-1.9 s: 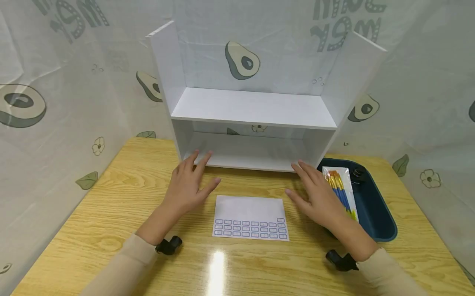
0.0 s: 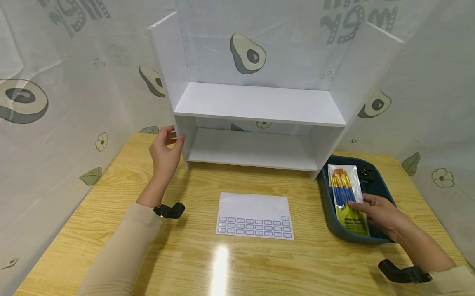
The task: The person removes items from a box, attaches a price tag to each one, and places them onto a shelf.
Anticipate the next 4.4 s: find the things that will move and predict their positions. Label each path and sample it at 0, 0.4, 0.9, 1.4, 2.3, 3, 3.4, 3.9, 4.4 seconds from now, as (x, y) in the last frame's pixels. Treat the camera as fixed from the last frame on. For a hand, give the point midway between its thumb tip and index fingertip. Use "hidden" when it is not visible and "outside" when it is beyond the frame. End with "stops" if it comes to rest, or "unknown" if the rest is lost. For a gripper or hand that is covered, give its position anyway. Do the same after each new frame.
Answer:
pack of paintbrushes: (348, 200) (350, 197) (345, 196) (337, 194) (294, 207) (276, 215) (270, 221) stops
white sheet of price labels: (255, 215) (255, 215) (255, 215) (255, 215) (255, 215) (255, 215) (249, 215) (248, 215) (249, 207)
left hand: (186, 132) (185, 132) (186, 132) (186, 133) (186, 138) (234, 183) (248, 204) (245, 206) (244, 199)

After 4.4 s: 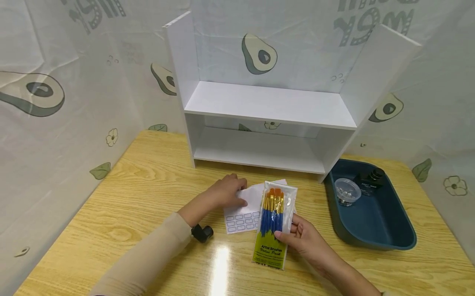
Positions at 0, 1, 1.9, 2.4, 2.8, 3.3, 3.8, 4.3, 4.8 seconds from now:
white sheet of price labels: (255, 207) (249, 171) (256, 177) (260, 190) (256, 200) (241, 217) (240, 223) (238, 226) (235, 225)
small blue-bordered price label: hidden (275, 160) (287, 165) (293, 181) (287, 194) (270, 205) (270, 208) stops
left hand: (250, 199) (237, 169) (240, 174) (244, 185) (250, 194) (262, 201) (263, 208) stops
right hand: (279, 222) (275, 223) (287, 225) (309, 190) (297, 200) (279, 210) (278, 207) (276, 210) (275, 213)

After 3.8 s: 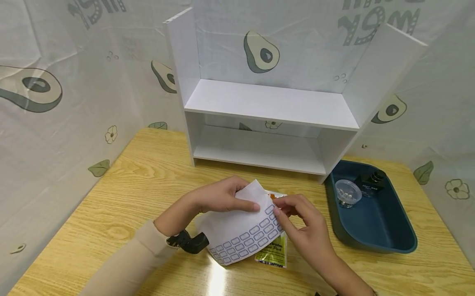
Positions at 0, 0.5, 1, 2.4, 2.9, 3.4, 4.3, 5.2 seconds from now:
white sheet of price labels: (240, 225) (239, 228) (235, 225) (205, 215) stops
small blue-bordered price label: (270, 209) (269, 212) (269, 212) (281, 209) (278, 212) (274, 213) (271, 214) (269, 214)
left hand: (263, 208) (265, 212) (264, 212) (224, 186) (221, 185) (234, 186) (264, 214) (263, 216)
right hand: (278, 209) (276, 212) (275, 214) (288, 208) (287, 213) (282, 214) (279, 216) (278, 215)

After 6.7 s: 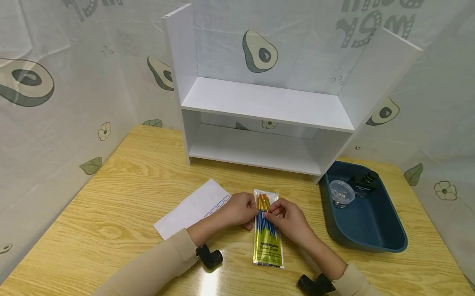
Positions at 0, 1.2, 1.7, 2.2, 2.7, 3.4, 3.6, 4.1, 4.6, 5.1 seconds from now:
pack of paintbrushes: (267, 228) (256, 181) (259, 166) (276, 136) (270, 111) (268, 103) stops
small blue-bordered price label: (265, 214) (253, 170) (256, 156) (274, 124) (269, 101) (268, 95) stops
left hand: (261, 213) (243, 169) (234, 160) (198, 139) (192, 126) stops
right hand: (271, 213) (268, 217) (274, 206) (289, 177) (282, 141) (278, 124) (279, 124) (288, 149) (371, 163) (372, 185)

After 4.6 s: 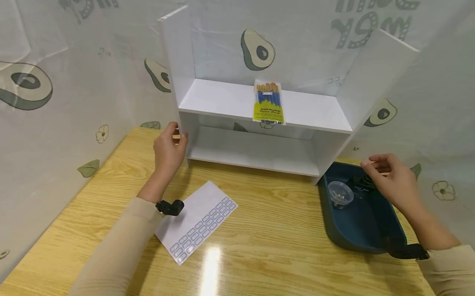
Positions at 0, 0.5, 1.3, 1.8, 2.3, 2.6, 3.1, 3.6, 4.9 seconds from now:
white sheet of price labels: (196, 221) (196, 221) (196, 221) (196, 221) (196, 221) (196, 221) (195, 222) (195, 220) (210, 197)
black ink bottle: (364, 183) (364, 184) (368, 178) (370, 166) (313, 184) (284, 194) (258, 206) stops
left hand: (189, 130) (189, 130) (190, 130) (189, 162) (199, 185) (203, 191) (205, 194) (206, 195) (222, 168)
right hand: (369, 163) (371, 185) (380, 180) (383, 171) (324, 188) (292, 192) (267, 204) (266, 205) (269, 187)

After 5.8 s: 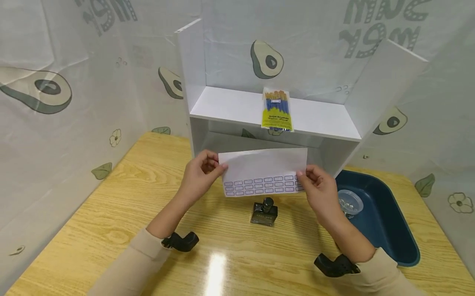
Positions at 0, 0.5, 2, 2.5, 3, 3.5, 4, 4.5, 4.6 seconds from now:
white sheet of price labels: (263, 173) (267, 172) (256, 175) (257, 176) (256, 175) (255, 179) (247, 179) (219, 193) (217, 197)
small blue-bordered price label: hidden hidden hidden hidden hidden (250, 195) (253, 199) (267, 196) (271, 197)
left hand: (230, 167) (243, 180) (260, 188) (262, 190) (263, 190) (258, 182) (239, 174) (200, 181) (194, 185)
right hand: (300, 171) (307, 174) (263, 189) (264, 190) (263, 192) (255, 199) (257, 203) (276, 203) (280, 202)

